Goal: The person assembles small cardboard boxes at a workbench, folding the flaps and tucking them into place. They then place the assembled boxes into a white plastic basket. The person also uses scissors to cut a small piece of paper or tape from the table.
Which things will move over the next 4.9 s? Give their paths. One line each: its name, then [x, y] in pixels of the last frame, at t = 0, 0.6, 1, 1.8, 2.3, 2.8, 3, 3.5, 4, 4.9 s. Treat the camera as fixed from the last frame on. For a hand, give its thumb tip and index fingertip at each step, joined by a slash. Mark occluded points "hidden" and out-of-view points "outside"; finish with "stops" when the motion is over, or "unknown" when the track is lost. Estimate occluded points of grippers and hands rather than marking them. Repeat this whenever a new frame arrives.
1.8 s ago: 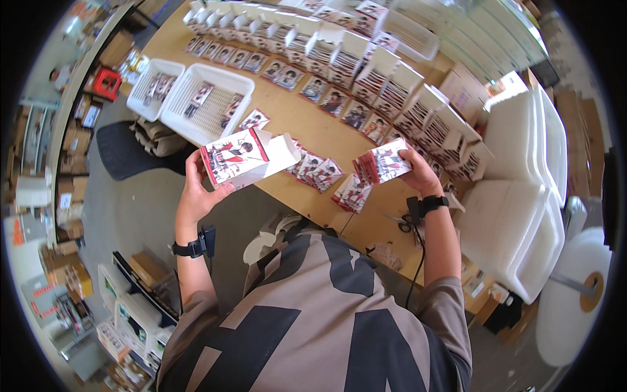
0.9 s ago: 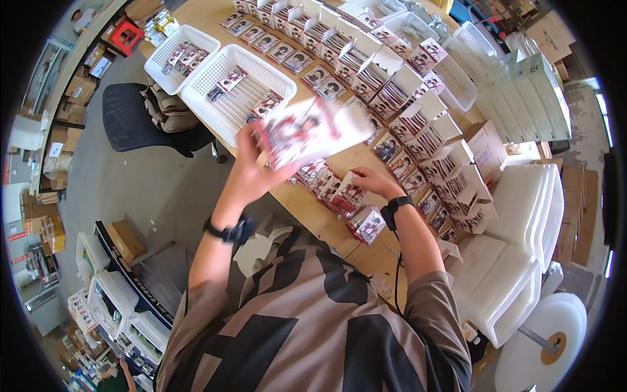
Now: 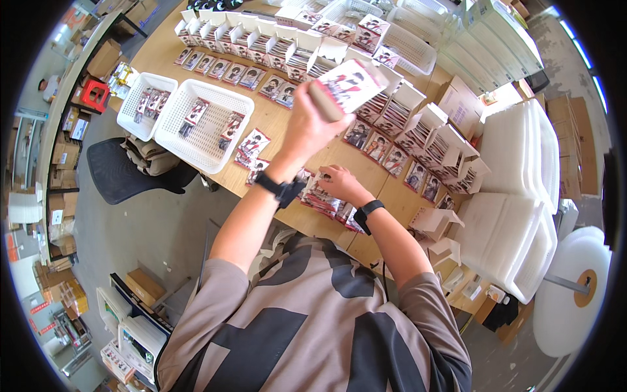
red and white printed card box: [346, 88] [253, 150] [349, 204] [430, 271] [432, 265] [442, 270] stops
red and white printed card box: [370, 31] [370, 31] [370, 31] [370, 31] [370, 31] [370, 31] [370, 31] [373, 29] [423, 161] [402, 218]
left hand: [352, 118]/[312, 84] [258, 178]/[222, 159] [339, 232]/[330, 185] [372, 249]/[379, 233] [319, 232]/[318, 213] [334, 74]/[328, 61] [381, 42]/[353, 11] [380, 32]/[361, 23] [414, 176]/[423, 133] [386, 233]/[388, 197]
right hand: [322, 183]/[321, 171] [324, 169]/[321, 163] [387, 193]/[375, 187] [441, 273]/[440, 268] [442, 280]/[446, 275] [421, 308]/[414, 318] [393, 326]/[385, 333] [355, 349]/[351, 350] [400, 273]/[410, 265] [395, 243]/[401, 235]

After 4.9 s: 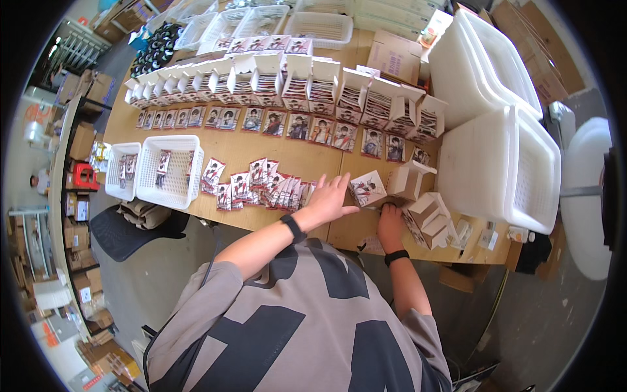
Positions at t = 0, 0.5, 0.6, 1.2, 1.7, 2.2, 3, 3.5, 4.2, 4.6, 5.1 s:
black-handled scissors: [386, 208] [390, 239] [389, 240] [341, 215] [314, 213] [372, 202] [359, 192] [394, 216] [390, 236] [382, 218] [378, 218]
left hand: [355, 210]/[344, 174] [276, 199]/[270, 179] [267, 200]/[262, 181] [333, 217]/[342, 201] [307, 206]/[310, 199] [339, 186]/[341, 182] [352, 183]/[352, 180] [364, 191]/[366, 177] [365, 203]/[373, 177] [360, 210]/[353, 174] [364, 210]/[354, 185]
right hand: [382, 217]/[386, 208] [391, 242]/[392, 241] [394, 245]/[393, 244] [347, 221]/[351, 218] [331, 230]/[337, 225] [381, 226]/[386, 230] [369, 209]/[372, 214] [390, 234]/[386, 241] [393, 230]/[389, 232] [388, 218]/[397, 210] [365, 195]/[377, 178]

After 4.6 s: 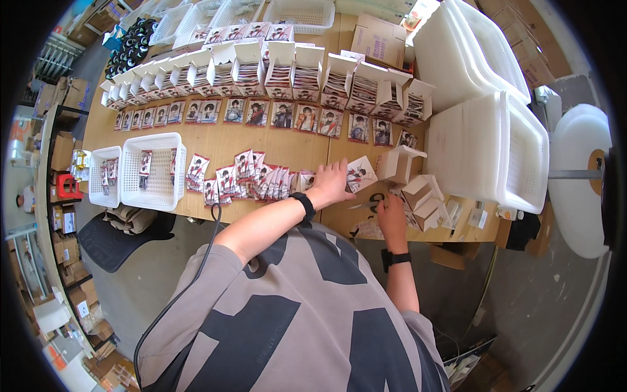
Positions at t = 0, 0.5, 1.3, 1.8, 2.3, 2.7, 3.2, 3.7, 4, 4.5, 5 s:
red and white printed card box: [359, 175] [359, 175] [370, 179] [327, 187] [304, 194] [300, 203] [281, 190] [268, 163] [241, 163] [208, 164] [196, 163]
left hand: [351, 196]/[342, 160] [355, 196]/[344, 172] [363, 194]/[358, 166] [312, 200]/[318, 170] [286, 214]/[289, 175] [283, 222]/[285, 181] [273, 211]/[270, 166] [268, 183]/[256, 142] [232, 181]/[229, 140] [191, 181]/[197, 143] [184, 187]/[176, 139]
right hand: [380, 203]/[389, 194] [356, 181]/[367, 164] [373, 181]/[382, 164] [335, 189]/[337, 169] [316, 192]/[318, 181] [311, 205]/[307, 186] [337, 192]/[339, 189] [289, 158]/[282, 153] [257, 155]/[245, 148] [218, 155]/[204, 150] [217, 152]/[201, 155]

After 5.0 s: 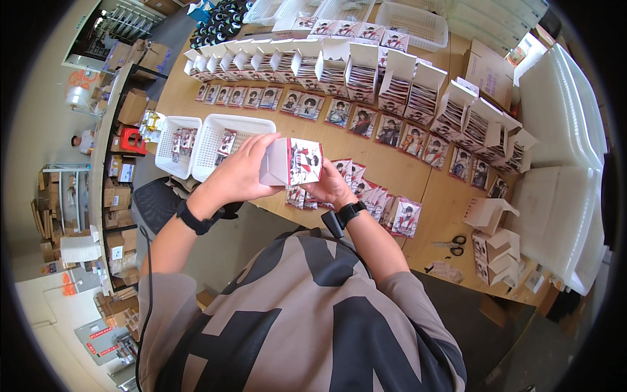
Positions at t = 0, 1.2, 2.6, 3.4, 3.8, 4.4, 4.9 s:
red and white printed card box: [292, 162] [296, 171] [294, 178] [295, 179] [230, 161] [225, 174] [336, 178]
stack of red and white card packets: hidden hidden hidden hidden [318, 173] [293, 167] [301, 170]
left hand: [278, 188]/[281, 135] [287, 198]/[275, 147] [281, 204]/[273, 149] [276, 202]/[264, 152] [228, 185]/[206, 158] [234, 199]/[212, 180] [339, 204]/[314, 162]
right hand: [317, 155]/[297, 153] [318, 159]/[295, 160] [312, 175]/[295, 179] [321, 178]/[306, 173] [319, 174]/[322, 170] [299, 165]/[310, 155] [354, 190]/[377, 159]

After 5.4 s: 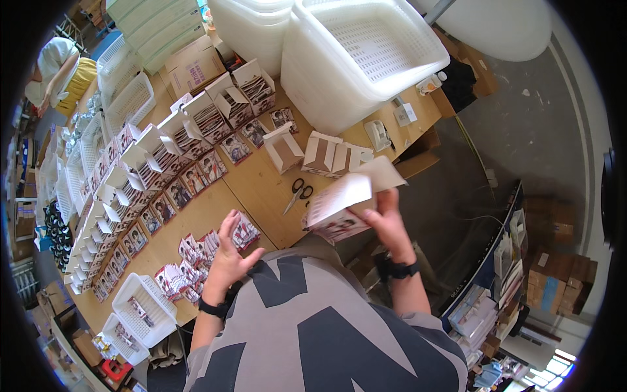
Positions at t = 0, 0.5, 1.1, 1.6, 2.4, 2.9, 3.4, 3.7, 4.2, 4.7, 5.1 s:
red and white printed card box: [343, 209] [363, 166] [359, 162] stops
open empty card box: [283, 150] [283, 150] [283, 150] [264, 144] [391, 183] [422, 138] [398, 120] stops
left hand: [261, 252]/[232, 216] [232, 237]/[200, 215] [240, 242]/[218, 223] [271, 168]/[269, 161] [369, 218]/[374, 213] [413, 174]/[405, 155] [388, 151]/[366, 146] [387, 146]/[365, 141] [403, 163]/[386, 155] [302, 218]/[288, 201] [150, 274]/[150, 266]
right hand: [362, 211]/[374, 179] [363, 176]/[375, 155] [356, 183]/[373, 160] [353, 193]/[366, 174] [381, 223]/[404, 176] [405, 163]/[416, 140] [396, 143]/[398, 133] [396, 139]/[397, 132] [395, 155]/[393, 153] [387, 179]/[389, 180] [369, 208]/[373, 210]

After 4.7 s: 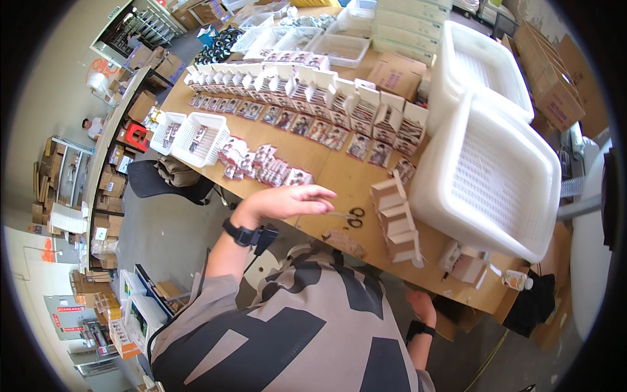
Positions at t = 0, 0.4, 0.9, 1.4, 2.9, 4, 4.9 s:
black-handled scissors: [351, 217] [351, 217] [351, 217] [351, 217] [360, 200] [357, 178] [357, 178]
red and white printed card box: [319, 63] [319, 63] [319, 63] [327, 69] [289, 166] [335, 196] [335, 199]
left hand: [322, 207]/[334, 195] [233, 128]/[240, 127] [252, 75]/[256, 73] [332, 71]/[327, 69] [287, 173]/[293, 142] [324, 214]/[321, 192] [330, 217]/[324, 195]
right hand: [408, 297]/[409, 299] [374, 293]/[374, 298] [333, 309]/[332, 312] [292, 316]/[289, 317] [364, 211]/[370, 203] [327, 204]/[342, 193] [331, 205]/[340, 189]

